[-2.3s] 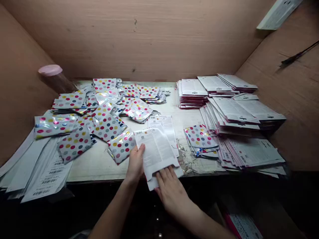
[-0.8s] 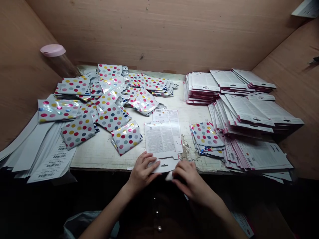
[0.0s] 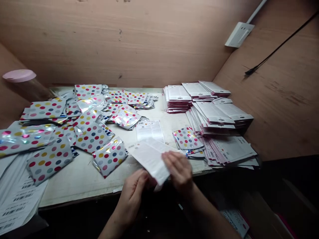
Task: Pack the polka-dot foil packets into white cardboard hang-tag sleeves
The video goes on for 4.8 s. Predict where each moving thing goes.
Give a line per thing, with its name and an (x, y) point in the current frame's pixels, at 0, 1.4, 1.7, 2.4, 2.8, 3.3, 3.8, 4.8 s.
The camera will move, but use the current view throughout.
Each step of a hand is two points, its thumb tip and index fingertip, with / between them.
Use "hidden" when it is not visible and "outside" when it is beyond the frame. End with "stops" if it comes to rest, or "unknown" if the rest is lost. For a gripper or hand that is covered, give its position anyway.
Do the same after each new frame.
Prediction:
white cardboard hang-tag sleeve: (151, 159) (211, 113) stops
white cardboard hang-tag sleeve: (151, 132) (135, 166) (133, 170) (120, 169) (123, 164) (129, 160) (140, 166) (143, 153)
bunch of polka-dot foil packets: (187, 139) (187, 139) (187, 139) (183, 140) (174, 170) hidden hidden hidden
right hand: (169, 168)/(162, 156) (154, 171)/(162, 190) (156, 178)/(162, 206) (179, 149)/(181, 140) (186, 174)/(177, 163) (145, 198)/(134, 181) unknown

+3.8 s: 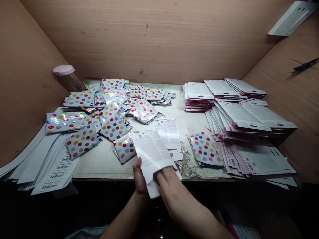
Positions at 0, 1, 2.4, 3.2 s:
white cardboard hang-tag sleeve: (155, 159) (158, 148) (159, 144) (242, 116)
left hand: (146, 158)/(161, 151) (165, 179)/(162, 161) (153, 166)/(155, 164) (152, 168)/(153, 163)

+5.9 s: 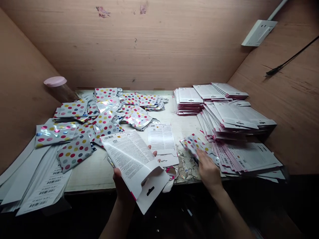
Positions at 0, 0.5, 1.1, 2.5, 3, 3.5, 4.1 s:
white cardboard hang-tag sleeve: (135, 167) (132, 164) (150, 172) (151, 152) stops
bunch of polka-dot foil packets: (197, 147) (162, 181) hidden hidden hidden hidden hidden
left hand: (117, 166)/(144, 149) (126, 169)/(144, 147) (139, 168)/(158, 160) (158, 182)/(155, 161) (158, 182)/(155, 161) (153, 179)/(156, 176) (145, 168)/(140, 162)
right hand: (201, 162)/(196, 151) (172, 192)/(159, 178) (159, 201)/(147, 181) (163, 160)/(162, 163) (162, 160)/(162, 162) (165, 178)/(163, 177) (157, 173)/(158, 164)

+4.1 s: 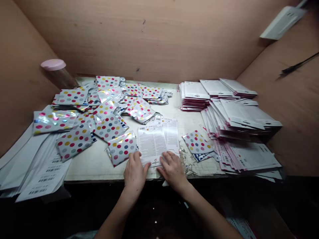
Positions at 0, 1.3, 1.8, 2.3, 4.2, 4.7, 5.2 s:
white cardboard hang-tag sleeve: (153, 146) (242, 113) stops
white cardboard hang-tag sleeve: (170, 135) (164, 135) (166, 142) (142, 162) (152, 170) (156, 151) (155, 152)
left hand: (146, 162)/(141, 156) (157, 151)/(154, 148) (161, 170)/(157, 158) (127, 173)/(152, 151) (139, 172)/(162, 153) (154, 166)/(151, 153) (160, 179)/(160, 164)
right hand: (159, 167)/(160, 158) (173, 152)/(172, 142) (173, 157)/(173, 165) (174, 172)/(168, 188) (153, 182)/(144, 163) (172, 160)/(168, 158) (168, 157)/(167, 159)

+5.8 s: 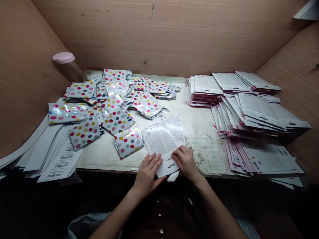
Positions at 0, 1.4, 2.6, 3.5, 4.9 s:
white cardboard hang-tag sleeve: (160, 146) (163, 147) (173, 145) (270, 109) (278, 109)
bunch of polka-dot foil packets: (129, 141) (129, 141) (129, 141) (128, 141) (187, 162)
left hand: (165, 176)/(164, 160) (164, 176)/(165, 163) (159, 155)/(162, 158) (122, 139)/(112, 134) (165, 144)/(155, 132)
right hand: (174, 155)/(173, 156) (176, 185)/(175, 189) (191, 159)/(187, 145) (264, 113)/(263, 108) (192, 156)/(193, 151)

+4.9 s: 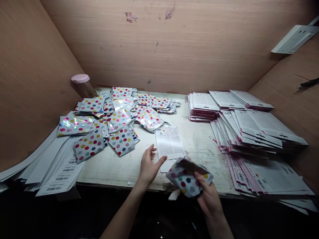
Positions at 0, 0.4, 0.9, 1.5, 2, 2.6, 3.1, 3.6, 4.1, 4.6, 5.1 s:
white cardboard hang-tag sleeve: (170, 147) (170, 146) (152, 151) (138, 162) (139, 162) (162, 184) (160, 164) (159, 164) (159, 164) (159, 163) (158, 161)
bunch of polka-dot foil packets: (188, 177) (190, 176) (162, 183) (180, 196) (170, 195) hidden hidden hidden hidden hidden hidden
left hand: (166, 158)/(156, 146) (162, 151)/(161, 149) (160, 183)/(150, 168) (119, 171)/(154, 149) (118, 160)/(154, 148) (155, 163)/(160, 158) (153, 150)/(146, 138) (163, 198)/(161, 173) (163, 197)/(161, 173) (157, 193)/(161, 183) (156, 192)/(160, 185)
right hand: (194, 171)/(194, 166) (195, 169)/(192, 166) (176, 172)/(172, 167) (191, 185)/(185, 180) (178, 205)/(167, 197) (159, 204)/(159, 202) (177, 176)/(172, 174) (171, 172)/(169, 175) (170, 170)/(169, 174) (171, 197)/(168, 194) (161, 203)/(166, 198)

